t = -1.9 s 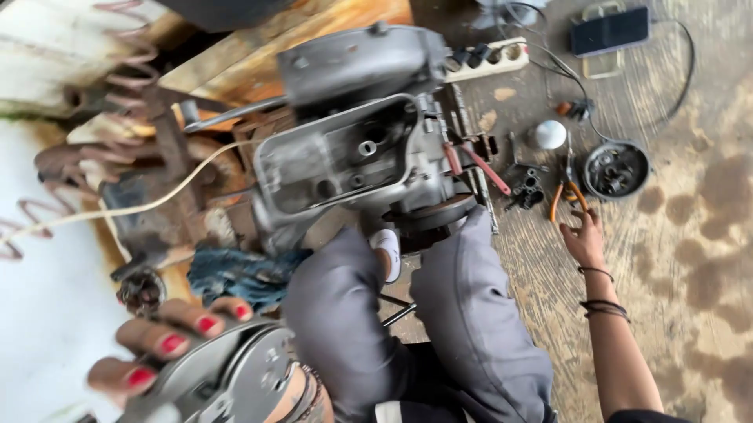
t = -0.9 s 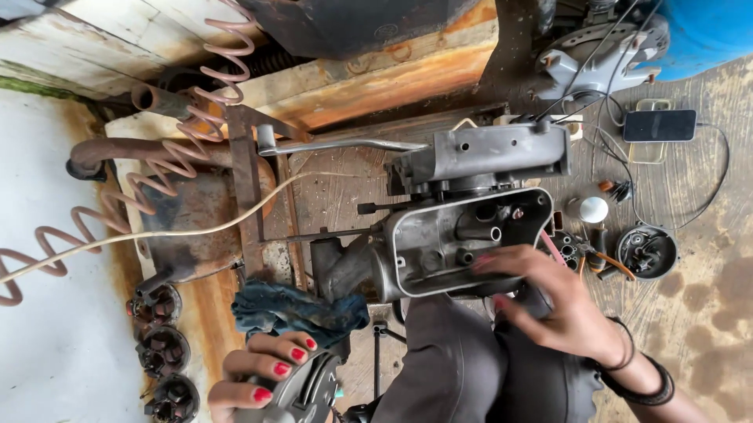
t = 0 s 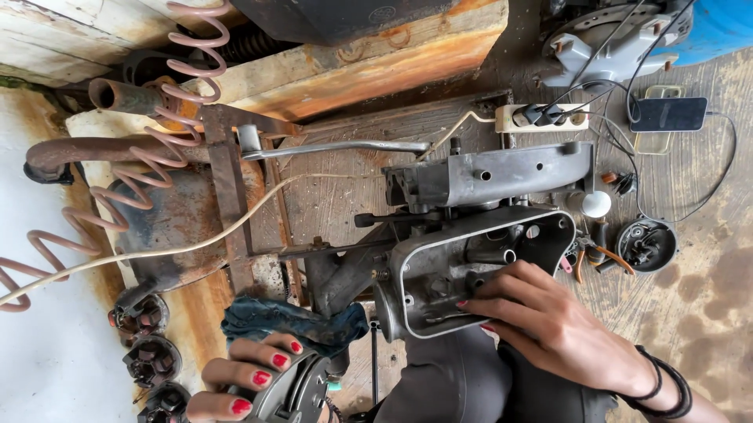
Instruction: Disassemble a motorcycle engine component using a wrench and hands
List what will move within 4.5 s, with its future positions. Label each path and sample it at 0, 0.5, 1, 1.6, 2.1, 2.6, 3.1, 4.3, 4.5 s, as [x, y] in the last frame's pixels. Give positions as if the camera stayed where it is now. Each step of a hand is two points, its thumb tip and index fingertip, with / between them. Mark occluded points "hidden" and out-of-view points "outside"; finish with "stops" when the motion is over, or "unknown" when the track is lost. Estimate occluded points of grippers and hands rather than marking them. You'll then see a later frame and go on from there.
grey metal carburetor: [294, 394] outside outside outside outside outside outside outside [539, 418]
steel combination wrench: [459, 315] [555, 314] outside outside outside outside outside [698, 369] [723, 350]
left hand: [222, 422]/[246, 405] outside outside/[615, 422] outside outside outside outside outside/[566, 391] outside/[560, 377]
right hand: [485, 326]/[463, 303] [576, 342]/[557, 316] outside outside outside outside/[727, 417] outside [730, 400]/[681, 352] outside/[706, 336]

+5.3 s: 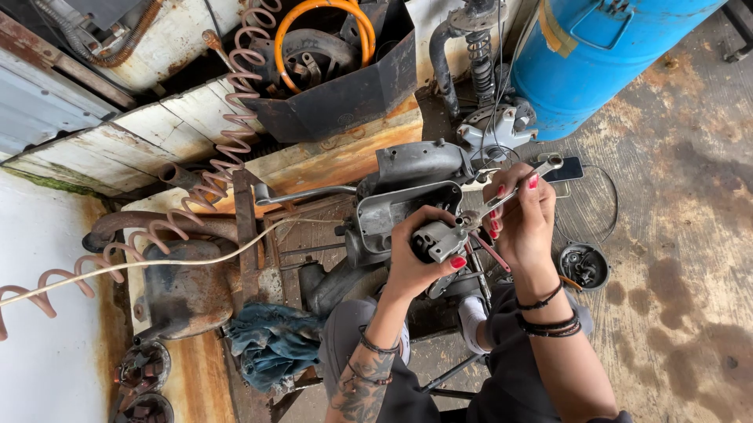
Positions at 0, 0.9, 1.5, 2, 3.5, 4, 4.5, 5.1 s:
grey metal carburetor: [438, 241] [430, 234] [449, 253] [441, 248] [412, 230] [430, 254] [404, 250] [403, 257]
steel combination wrench: [512, 192] [520, 207] [497, 203] [504, 197] [464, 262] [438, 189] [509, 196] [501, 224]
left hand: [468, 262]/[457, 226] [462, 247]/[448, 219] [469, 274]/[463, 235] [467, 262]/[460, 230] [438, 237]/[424, 211] [455, 264]/[436, 233] [436, 259]/[424, 228] [421, 296]/[430, 246]
right hand: [534, 175]/[504, 195] [524, 204]/[497, 211] [482, 203]/[485, 210] [523, 168]/[496, 190] [442, 254]/[439, 242] [431, 209]/[440, 208] [504, 189]/[489, 194] [492, 228]/[482, 232]

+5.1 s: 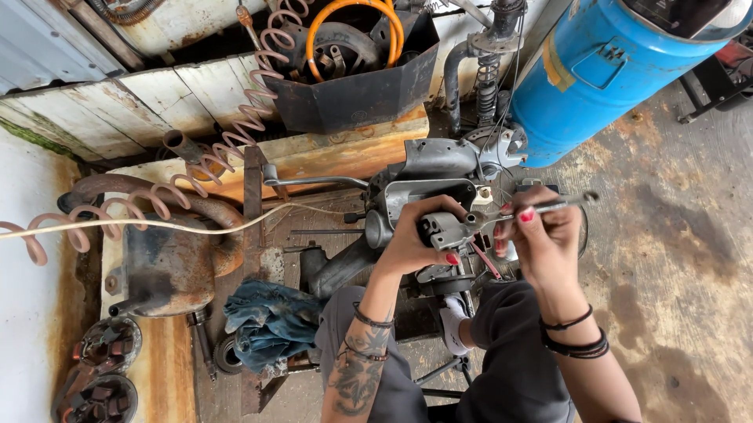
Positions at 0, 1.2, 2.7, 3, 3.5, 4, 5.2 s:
steel combination wrench: [535, 208] [555, 213] [528, 203] [523, 205] [530, 211] [553, 192] [549, 212]
left hand: [464, 263]/[468, 223] [477, 267]/[475, 221] [466, 240]/[460, 210] [475, 238]/[467, 210] [483, 244]/[471, 212] stops
right hand: [528, 210]/[515, 216] [504, 223]/[503, 221] [511, 209]/[501, 200] [527, 206]/[532, 211] [540, 212]/[533, 206] [558, 200]/[554, 191] [570, 222]/[551, 213]

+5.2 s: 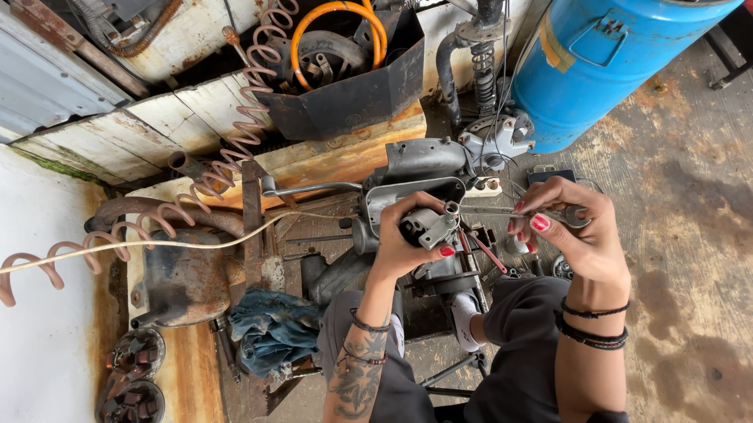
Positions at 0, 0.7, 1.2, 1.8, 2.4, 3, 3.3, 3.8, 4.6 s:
grey metal carburetor: [427, 227] [431, 229] [430, 229] [425, 228] [425, 225] [468, 263] [439, 224] [447, 251] [472, 274]
steel combination wrench: [518, 213] [519, 219] [520, 215] [512, 215] [510, 231] [526, 223] [511, 231] [528, 226] [513, 225]
left hand: [451, 247]/[444, 215] [456, 248]/[449, 217] [455, 247]/[448, 217] [449, 249]/[442, 216] [449, 242]/[442, 211] [487, 286]/[485, 244] [471, 236]/[455, 208] [474, 274]/[467, 238] [489, 302]/[491, 262]
right hand: [537, 223]/[523, 213] [537, 221]/[528, 222] [532, 219]/[526, 221] [533, 219]/[520, 219] [518, 251]/[512, 238] [520, 191]/[540, 212] [493, 245]/[506, 247] [515, 204]/[525, 219] [492, 203]/[509, 226]

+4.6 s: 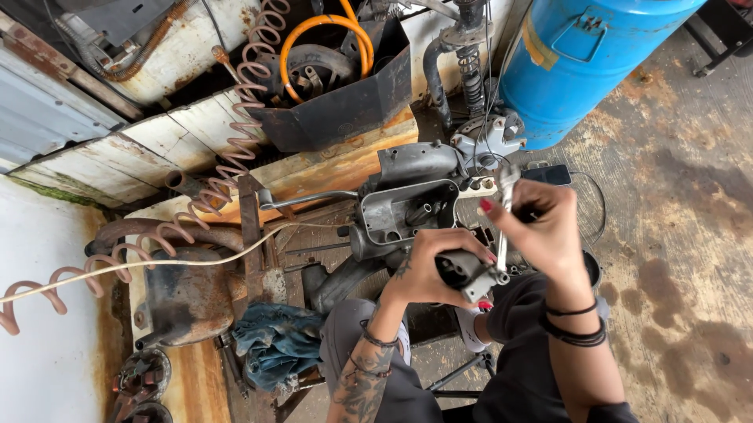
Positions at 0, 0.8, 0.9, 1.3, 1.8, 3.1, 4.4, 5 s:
grey metal carburetor: [468, 274] [452, 260] [449, 257] [435, 244] [456, 254] [457, 249] [437, 239] [494, 274]
steel combination wrench: [505, 223] [474, 314] [465, 277] [521, 219] [502, 300] [491, 272] [474, 256] [508, 229]
left hand: [486, 301]/[485, 260] [480, 278]/[468, 258] [483, 308]/[472, 273] [456, 270]/[459, 237] [478, 273]/[473, 251] [484, 261]/[464, 234] [459, 242]/[444, 223] [515, 285]/[491, 259]
right hand: [482, 203]/[501, 224] [435, 294]/[466, 288] [439, 260]/[474, 269] [543, 190]/[552, 213] [471, 281]/[468, 273] [446, 315]/[453, 306] [444, 320]/[441, 314] [503, 183]/[494, 194]

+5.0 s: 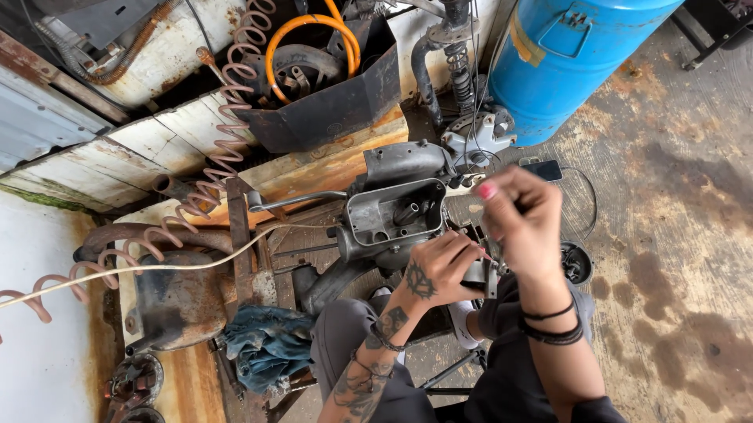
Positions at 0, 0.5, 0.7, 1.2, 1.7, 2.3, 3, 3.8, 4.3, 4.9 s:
grey metal carburetor: [479, 274] [422, 242] [433, 246] [474, 271] [475, 273] [471, 264] [479, 270] [470, 260] [465, 268] [453, 259]
steel combination wrench: [489, 229] [476, 242] [450, 261] [473, 216] [505, 216] [506, 213] [513, 213] [511, 207] [518, 211] [504, 213]
left hand: [500, 284]/[476, 258] [448, 236]/[427, 226] [451, 239]/[439, 233] [495, 274]/[469, 255] [503, 287]/[485, 254] [501, 279]/[483, 247] [485, 299]/[497, 255] [472, 246]/[483, 241] [457, 244]/[489, 244] [444, 229]/[458, 239]
right hand: [483, 183]/[475, 194] [501, 252]/[493, 266] [394, 321]/[404, 319] [464, 191]/[464, 214] [509, 157]/[506, 177] [528, 151]/[520, 164] [530, 145]/[538, 173] [543, 148]/[531, 171] [558, 147]/[548, 168] [539, 154]/[521, 135]

